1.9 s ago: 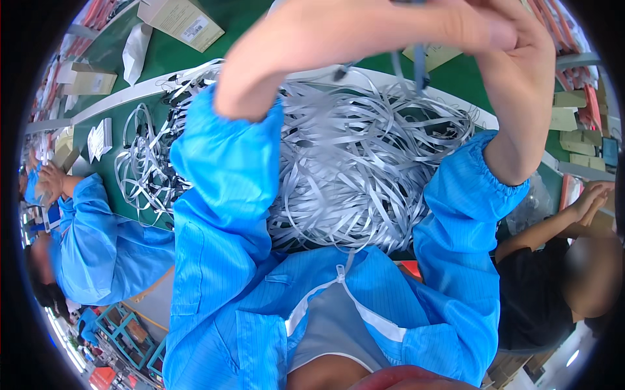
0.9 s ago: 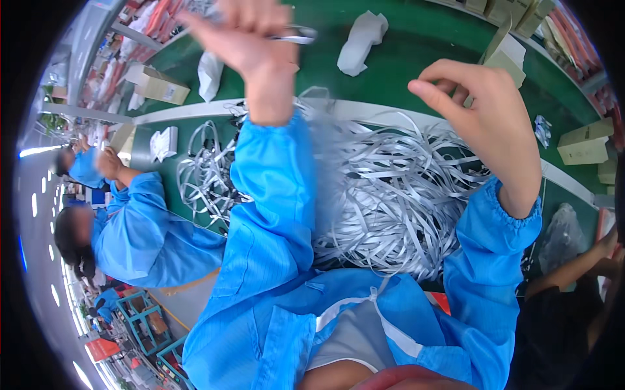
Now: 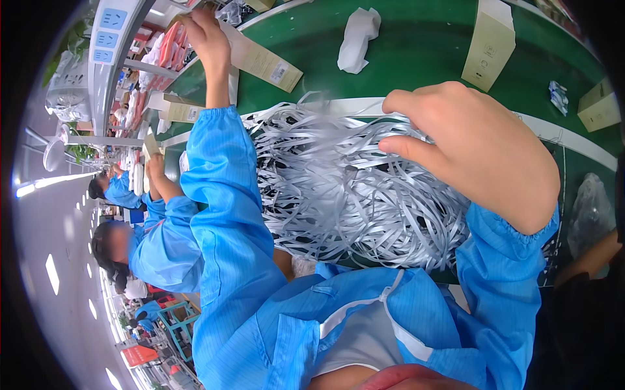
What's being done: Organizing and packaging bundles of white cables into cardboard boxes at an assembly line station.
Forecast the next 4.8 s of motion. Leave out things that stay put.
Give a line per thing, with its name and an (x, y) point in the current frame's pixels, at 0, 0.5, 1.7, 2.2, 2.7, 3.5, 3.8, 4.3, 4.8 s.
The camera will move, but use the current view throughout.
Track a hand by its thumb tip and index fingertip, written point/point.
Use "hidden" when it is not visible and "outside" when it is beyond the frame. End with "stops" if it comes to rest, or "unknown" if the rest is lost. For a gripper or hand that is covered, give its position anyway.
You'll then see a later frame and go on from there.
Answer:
white flat cable: hidden hidden (343, 182) (315, 125) (315, 152) (301, 125) (289, 100) (317, 126) (281, 105)
left hand: (194, 12)/(206, 13) (233, 20)/(228, 24) (332, 146)/(351, 100) (309, 125)/(302, 123) (302, 99)/(303, 92) (298, 133)/(281, 117) (290, 115)/(272, 95) (310, 123)/(311, 110) (268, 109)/(247, 94)
right hand: (398, 145)/(408, 114) (402, 158)/(409, 122) (351, 182)/(336, 171) (328, 115)/(316, 146) (325, 162)/(327, 168) (321, 124)/(318, 96) (323, 132)/(320, 90) (330, 137)/(312, 97) (329, 118)/(324, 88)

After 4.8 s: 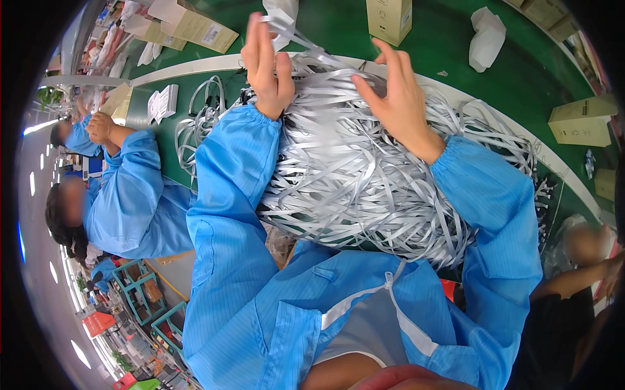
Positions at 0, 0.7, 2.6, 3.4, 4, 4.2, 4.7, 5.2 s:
white flat cable: (312, 49) (312, 84) outside outside outside hidden hidden hidden
small tan cardboard box: (207, 31) (207, 31) (207, 31) (207, 31) outside outside (317, 11) outside
left hand: (293, 49)/(274, 24) (271, 34)/(243, 22) outside (218, 6)/outside (334, 34)/outside (364, 37)/outside (332, 13)/outside outside
right hand: (363, 81)/(371, 46) (361, 128)/(364, 121) outside unknown

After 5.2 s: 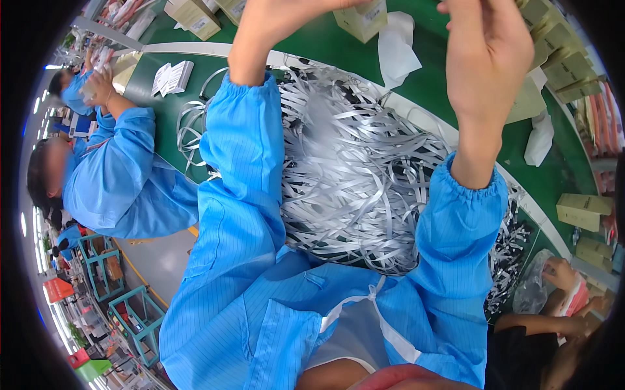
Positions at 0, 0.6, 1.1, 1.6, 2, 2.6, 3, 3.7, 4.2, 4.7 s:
white flat cable: hidden hidden (449, 54) (384, 39) (339, 35) (390, 21) (407, 47) (464, 65) (443, 79) (442, 30)
left hand: (368, 2)/outside (342, 69)/(331, 35) (404, 101)/(412, 107) outside outside (331, 23)/(327, 3) (438, 86)/(438, 16) (450, 79)/(419, 96) (452, 89)/(447, 89) (451, 33)/(419, 56)
right hand: outside (362, 82)/(371, 79) (536, 15)/(508, 3) (539, 24)/(541, 12) (307, 67)/(321, 69) outside/(412, 23) outside/(418, 51) outside/(476, 31) (498, 7)/(484, 25) outside/(458, 8)

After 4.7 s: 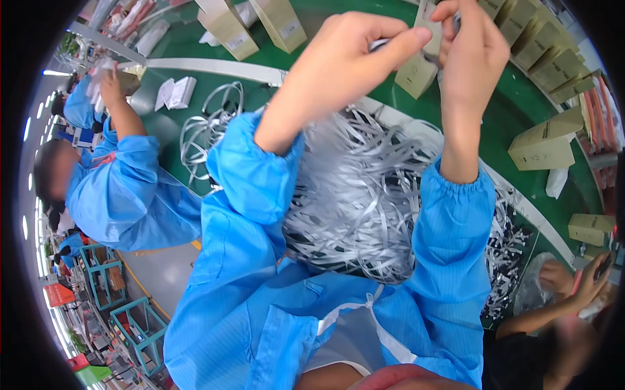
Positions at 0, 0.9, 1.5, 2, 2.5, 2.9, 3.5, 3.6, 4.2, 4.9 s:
white flat cable: (420, 47) (446, 48) (467, 51) (456, 46) hidden hidden hidden hidden hidden hidden
white flat cable: hidden hidden hidden hidden hidden hidden hidden hidden (325, 62) (439, 96)
small tan cardboard box: (281, 21) (281, 21) (298, 26) (432, 53) (399, 72) (404, 74) (414, 67) (414, 66) (468, 112) (468, 112)
left hand: (428, 49)/(401, 74) outside (313, 10)/outside (435, 89)/(425, 5) (412, 40)/outside (423, 47)/outside (358, 127)/(376, 78) (343, 132)/(354, 110) outside (403, 141)/(406, 132)
right hand: outside/(436, 22) outside/(423, 18) (500, 4)/(434, 26) (502, 15)/(478, 7) (395, 13)/(419, 7) (397, 38)/(411, 39) (431, 49)/(436, 41) (434, 42)/(442, 31) (344, 56)/(322, 69) (521, 22)/(490, 12)

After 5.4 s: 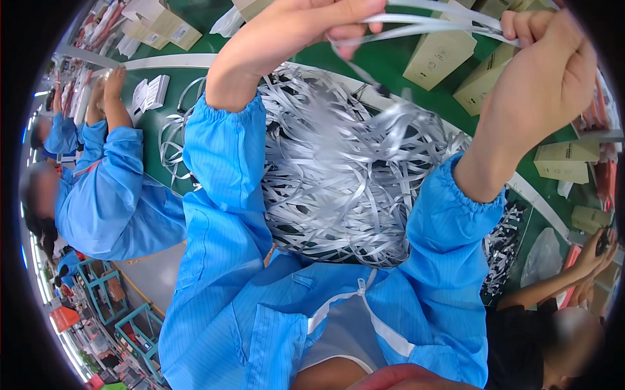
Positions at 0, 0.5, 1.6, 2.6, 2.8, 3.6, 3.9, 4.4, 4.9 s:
white flat cable: (435, 21) (330, 32) (395, 37) (458, 34) (454, 25) (458, 14) (440, 13) (413, 14) (414, 11)
small tan cardboard box: (437, 57) (437, 57) (437, 57) (437, 57) (437, 57) (437, 57) (437, 57) (507, 89) (530, 63)
small tan cardboard box: (252, 8) (252, 8) (252, 8) (252, 8) (322, 25) (419, 26) (398, 28) (434, 20) (426, 17)
left hand: (378, 13)/(385, 36) outside outside/(290, 31) outside (336, 10)/outside (434, 57)/(402, 2) (421, 56)/(383, 3) (427, 67)/outside (417, 62)/outside

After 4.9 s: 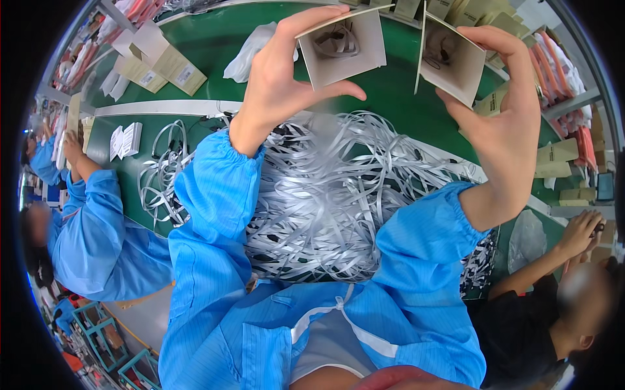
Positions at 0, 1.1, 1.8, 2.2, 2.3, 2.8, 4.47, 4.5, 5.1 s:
white flat cable: hidden hidden hidden hidden hidden hidden (367, 59) (373, 61) (395, 48)
small tan cardboard box: (449, 58) (452, 95) (478, 112) stops
small tan cardboard box: (342, 47) (353, 46) (350, 26) (371, 42) (377, 41) (408, 49) stops
left hand: (351, 86)/(320, 13) (358, 66)/(334, 43) (399, 63)/(373, 45) (371, 69)/(341, 34) (373, 69)/(342, 32) (373, 93)/(367, 62) outside outside (358, 60)/(383, 78)
right hand: (451, 92)/(467, 35) (469, 86)/(485, 59) (324, 74)/(339, 78) (375, 107)/(372, 97) (386, 108)/(383, 98) (385, 103)/(386, 100) (390, 69)/(387, 81) (391, 66)/(390, 75) (438, 46)/(429, 49)

